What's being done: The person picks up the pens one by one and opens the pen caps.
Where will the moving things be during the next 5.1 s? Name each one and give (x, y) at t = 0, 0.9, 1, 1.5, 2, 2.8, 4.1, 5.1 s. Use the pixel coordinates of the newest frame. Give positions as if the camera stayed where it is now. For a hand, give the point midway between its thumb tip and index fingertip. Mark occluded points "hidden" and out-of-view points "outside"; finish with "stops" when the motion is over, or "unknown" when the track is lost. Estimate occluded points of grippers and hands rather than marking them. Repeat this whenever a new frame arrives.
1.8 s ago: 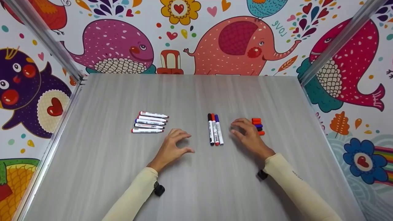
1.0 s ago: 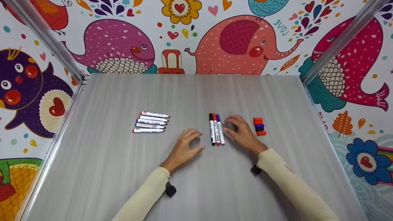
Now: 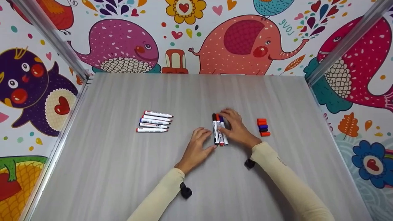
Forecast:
black marker cap: (214, 117) (214, 117) (214, 117) (214, 117) (217, 115) (227, 122) (226, 136) hidden
right hand: (217, 124) (213, 121) (213, 121) (211, 121) (215, 118) (224, 125) (221, 140) (220, 143)

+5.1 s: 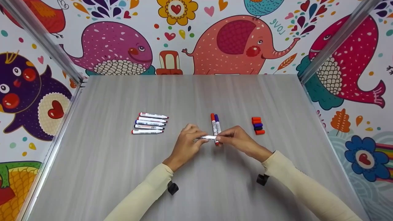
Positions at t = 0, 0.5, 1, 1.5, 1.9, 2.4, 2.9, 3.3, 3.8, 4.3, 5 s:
white marker with black tip: (208, 138) (207, 138) (209, 141) (209, 141) (209, 141) (209, 142) (203, 142) (195, 137) (188, 139) (175, 142) (162, 143)
black marker cap: hidden hidden hidden hidden hidden hidden (234, 128) (234, 130) (239, 133) (246, 135) (251, 136)
left hand: (209, 141) (208, 141) (208, 142) (208, 142) (209, 142) (209, 144) (203, 144) (195, 145) (187, 143) (173, 146) (160, 146)
right hand: (215, 142) (214, 144) (213, 145) (212, 145) (213, 145) (214, 146) (228, 133) (230, 136) (237, 138) (246, 141) (250, 141)

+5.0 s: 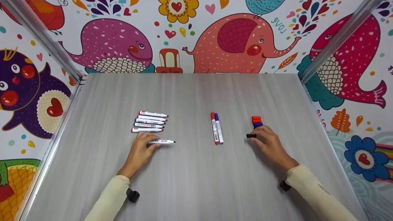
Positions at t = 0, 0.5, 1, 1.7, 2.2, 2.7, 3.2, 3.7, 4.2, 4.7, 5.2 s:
white marker with black tip: (161, 142) (156, 140) (151, 139) (147, 136) (148, 135) (149, 133) (149, 133) (148, 133) (148, 134) (143, 136) (143, 136)
black marker cap: (251, 136) (254, 136) (258, 135) stops
left hand: (160, 145) (154, 144) (149, 143) (145, 140) (146, 138) (147, 137) (146, 137) (145, 137) (145, 136) (151, 138) (164, 142)
right hand: (250, 140) (254, 140) (257, 138) (261, 138) (262, 139) (261, 139) (261, 139) (261, 138) (262, 136) (259, 132) (251, 129)

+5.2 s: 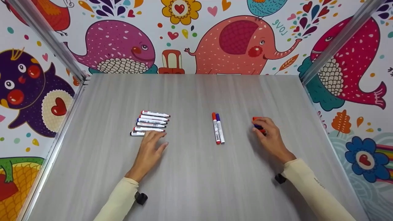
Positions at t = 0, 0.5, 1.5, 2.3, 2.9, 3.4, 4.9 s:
left hand: (166, 141) (179, 144) (200, 143) (207, 143) (212, 143) (215, 143) (217, 141)
right hand: (252, 129) (243, 127) (228, 124) (225, 125) (220, 124) (217, 122) (212, 120)

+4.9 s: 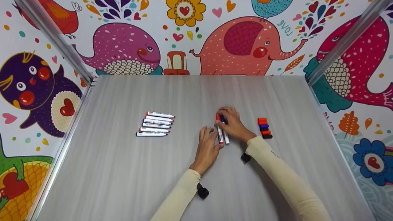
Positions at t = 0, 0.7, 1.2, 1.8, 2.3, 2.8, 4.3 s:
white marker with red tip: (220, 133) (217, 127) (211, 127) (211, 136) (214, 138) (216, 139) (216, 142)
red marker cap: (218, 117) (224, 113) (227, 118) (228, 134) (229, 140) (229, 141) (224, 142)
left hand: (221, 142) (215, 136) (206, 133) (212, 140) (217, 142) stops
right hand: (216, 121) (223, 116) (224, 121) (223, 139) (224, 145) (222, 145) (218, 146)

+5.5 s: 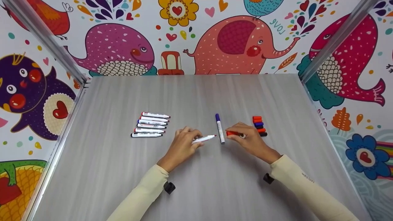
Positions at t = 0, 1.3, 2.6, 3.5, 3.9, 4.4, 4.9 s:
white marker with red tip: (204, 139) (176, 142) (158, 143) (151, 143) (149, 141) stops
red marker cap: (232, 133) (245, 136) (254, 138) (262, 139) (265, 138) stops
left hand: (203, 144) (176, 145) (158, 145) (150, 145) (149, 144) stops
right hand: (226, 138) (243, 142) (252, 143) (260, 142) (263, 142) stops

